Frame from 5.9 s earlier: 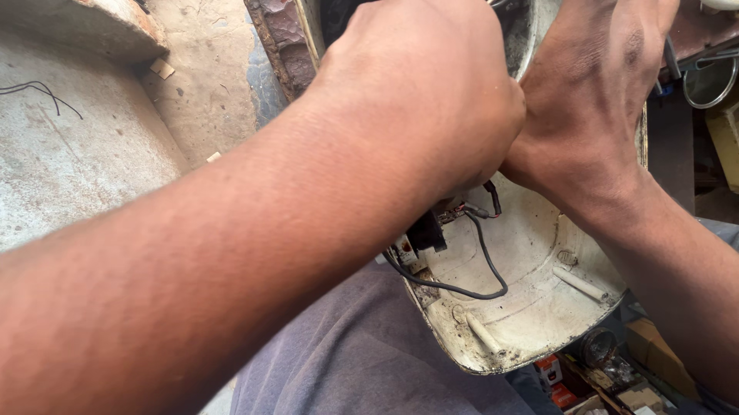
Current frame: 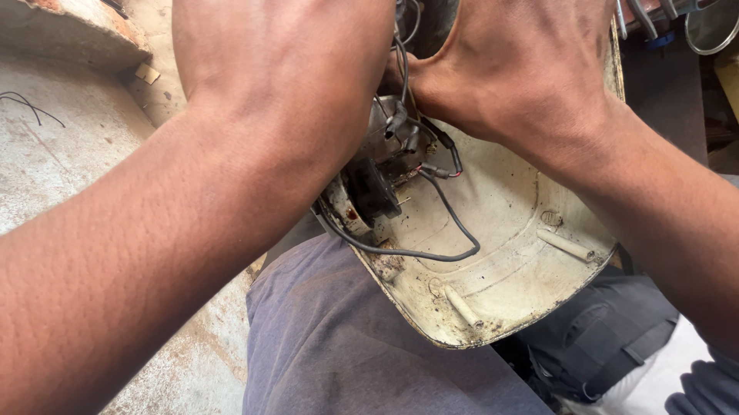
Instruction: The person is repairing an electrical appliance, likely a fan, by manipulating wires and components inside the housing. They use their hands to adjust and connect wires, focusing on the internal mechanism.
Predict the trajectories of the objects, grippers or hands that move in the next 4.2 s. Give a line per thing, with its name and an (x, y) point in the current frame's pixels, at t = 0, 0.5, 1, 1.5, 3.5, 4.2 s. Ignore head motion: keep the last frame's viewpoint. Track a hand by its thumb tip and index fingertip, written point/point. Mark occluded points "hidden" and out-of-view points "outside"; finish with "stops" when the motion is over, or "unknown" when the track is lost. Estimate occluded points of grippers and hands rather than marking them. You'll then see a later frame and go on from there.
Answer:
cream plastic appliance housing with motor and wires: (456, 156) (454, 156) (459, 144) (445, 153) (441, 144) (427, 153)
right hand: (387, 54)/(430, 37) (383, 56)/(426, 32) (374, 47)/(430, 7) (373, 48)/(427, 10) (377, 92)/outside (416, 80)/outside

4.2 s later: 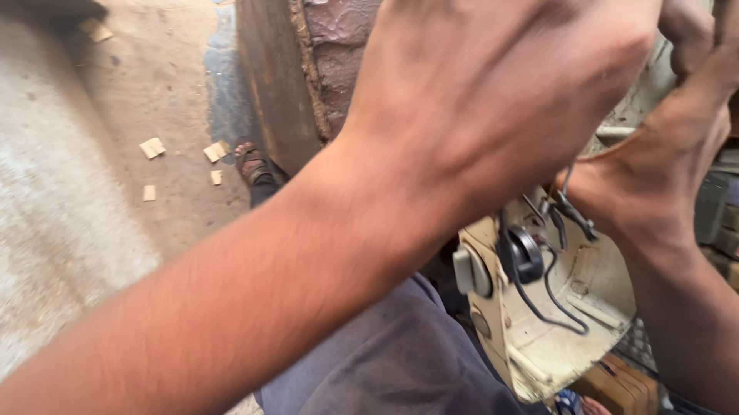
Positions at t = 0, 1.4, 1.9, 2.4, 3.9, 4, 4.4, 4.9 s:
cream plastic appliance housing with motor and wires: (560, 219) (593, 188) (546, 202) (520, 207) (521, 202) (521, 202) (522, 202) (514, 203)
left hand: (578, 29)/(574, 26) (461, 169)/(439, 167) (455, 164)/(433, 162) (460, 136)/(443, 133) (456, 99)/(458, 70) (459, 105)/(458, 75) (480, 61)/(472, 54) (511, 52)/(504, 52)

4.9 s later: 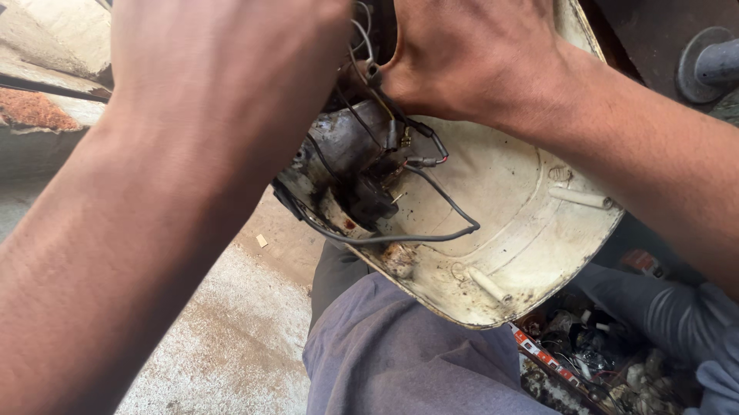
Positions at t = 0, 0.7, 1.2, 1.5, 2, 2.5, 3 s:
left hand: (276, 3)/(277, 6) (311, 27)/(280, 63) (325, 31)/(284, 57) (290, 22)/(244, 44) (279, 33)/(234, 43) (337, 38)/(291, 59) (358, 27)/(310, 48)
right hand: (373, 52)/(400, 34) (381, 70)/(399, 43) (368, 81)/(413, 31) (392, 57)/(409, 35) (381, 68)/(408, 36) (381, 63)/(414, 41) (385, 65)/(425, 35)

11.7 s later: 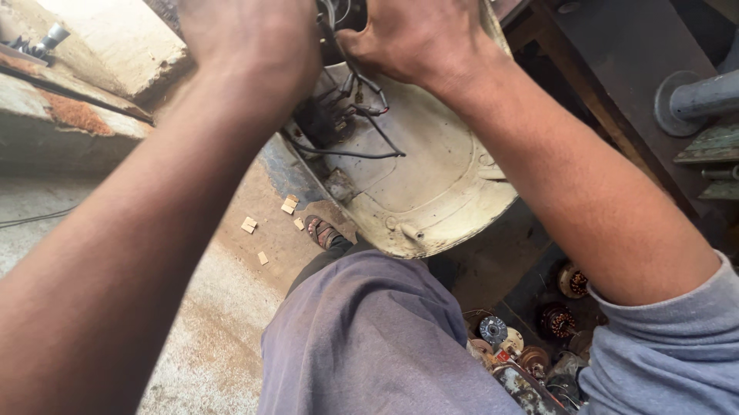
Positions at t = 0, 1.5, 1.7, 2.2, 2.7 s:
cream plastic appliance housing with motor and wires: (369, 92) (378, 94) (373, 86) (297, 33) (291, 38)
left hand: (283, 39)/(277, 16) (275, 1)/(272, 7) outside (243, 5)/outside (205, 1)/outside
right hand: (346, 33)/(370, 10) (368, 52)/(397, 1) (375, 46)/outside (331, 41)/outside (337, 56)/outside

